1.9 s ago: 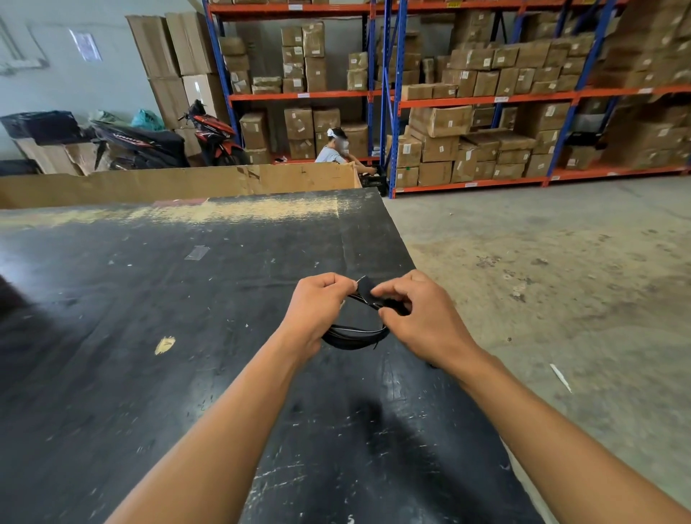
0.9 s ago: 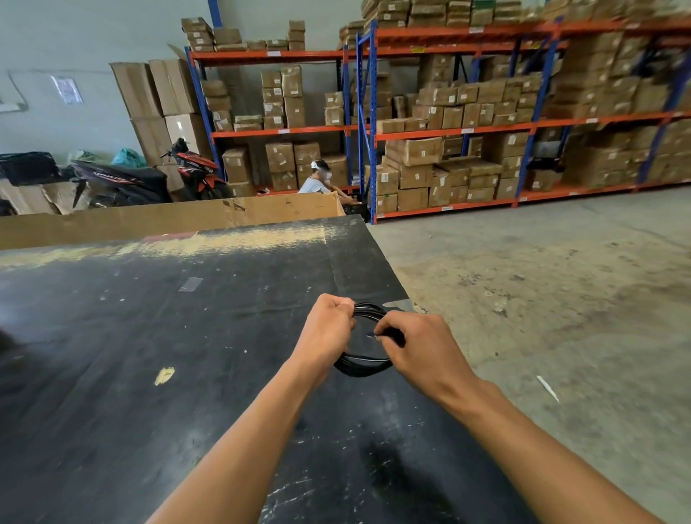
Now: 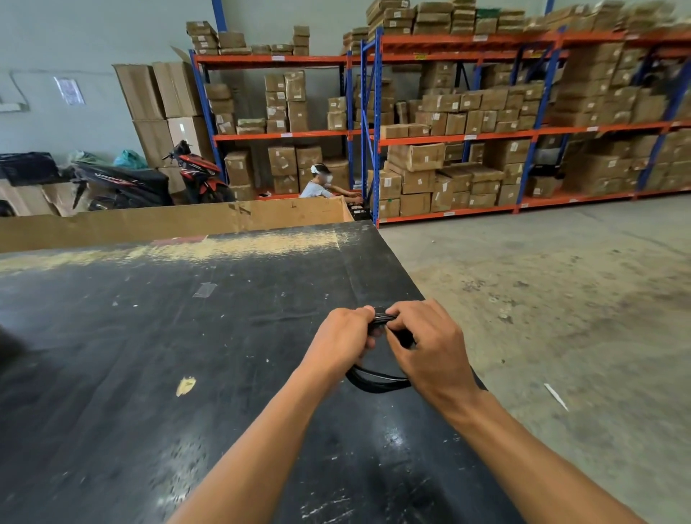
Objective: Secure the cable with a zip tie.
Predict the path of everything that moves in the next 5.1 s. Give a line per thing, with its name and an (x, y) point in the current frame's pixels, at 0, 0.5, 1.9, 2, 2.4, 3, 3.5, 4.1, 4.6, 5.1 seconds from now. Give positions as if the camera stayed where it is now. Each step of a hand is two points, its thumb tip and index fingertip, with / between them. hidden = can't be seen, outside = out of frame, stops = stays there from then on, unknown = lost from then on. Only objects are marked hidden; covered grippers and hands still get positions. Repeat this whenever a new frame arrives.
coiled black cable with white label: (380, 353) (383, 348) (385, 355) (384, 354) (378, 352) (391, 363) (399, 355) (390, 338) (411, 352) (385, 364)
small black clip fastener: (404, 337) (388, 304) (398, 309) (395, 307) (392, 310) (404, 313) (400, 304) (394, 293) (423, 364) hidden
left hand: (370, 308)/(379, 337) (373, 299)/(368, 328) (394, 311)/(386, 335) (398, 310)/(388, 333) (391, 320)/(390, 324) (377, 326)/(381, 339) (383, 314)/(392, 322) (371, 316)/(385, 300) (400, 341)/(395, 353) (384, 315)/(385, 346)
right hand: (394, 327)/(398, 331) (404, 314)/(391, 312) (399, 302)/(391, 304) (397, 302)/(389, 303) (396, 307)/(392, 302) (399, 312)/(399, 327) (407, 289)/(425, 327) (406, 328)/(409, 342) (430, 329)/(416, 337) (419, 329)/(408, 345)

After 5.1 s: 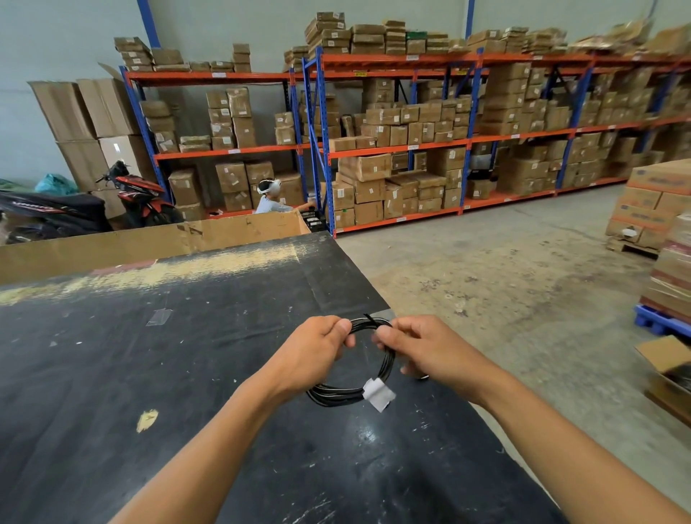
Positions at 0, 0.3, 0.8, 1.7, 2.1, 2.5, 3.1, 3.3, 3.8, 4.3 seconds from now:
coiled black cable with white label: (352, 363) (367, 366) (389, 385) (380, 392) (371, 375) (378, 356) (380, 359) (382, 357) stops
small black clip fastener: (422, 378) hidden hidden (420, 365) (428, 324) (404, 340) (405, 335) (407, 334) (394, 320) (397, 320)
left hand: (346, 318)/(350, 347) (363, 318)/(368, 320) (393, 344)/(387, 367) (376, 356)/(377, 378) (367, 343)/(368, 362) (375, 325)/(375, 345) (381, 324)/(383, 345) (384, 324)/(387, 338) (385, 327)/(392, 325) (389, 318)/(391, 335)
right hand: (379, 327)/(371, 343) (388, 329)/(379, 338) (406, 353)/(407, 369) (420, 375)/(422, 356) (412, 326)/(416, 332) (396, 344)/(391, 344) (398, 339)/(399, 333) (400, 337)/(400, 331) (400, 322)/(394, 322) (398, 326)/(389, 322)

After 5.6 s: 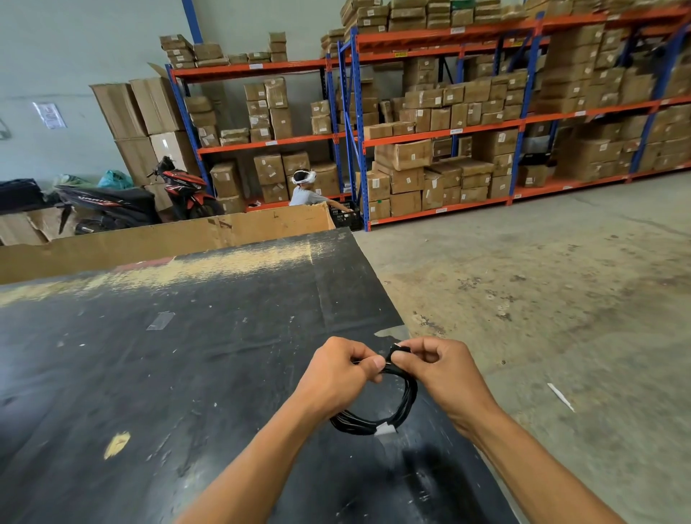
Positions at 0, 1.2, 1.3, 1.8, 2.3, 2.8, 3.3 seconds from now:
coiled black cable with white label: (374, 398) (344, 381) (348, 381) (340, 371) (320, 352) stops
small black clip fastener: (398, 351) (357, 330) (359, 329) (357, 328) (334, 321) stops
left hand: (381, 355)/(380, 377) (329, 330)/(335, 348) (331, 331)/(338, 347) (307, 373)/(314, 376) (292, 353)/(296, 347) (294, 346)/(299, 341) (295, 348)/(292, 350)
right hand: (394, 357)/(392, 352) (372, 358)/(367, 374) (377, 357)/(372, 373) (371, 353)/(372, 353) (349, 341)/(341, 345) (344, 335)/(342, 333) (345, 337)/(345, 336)

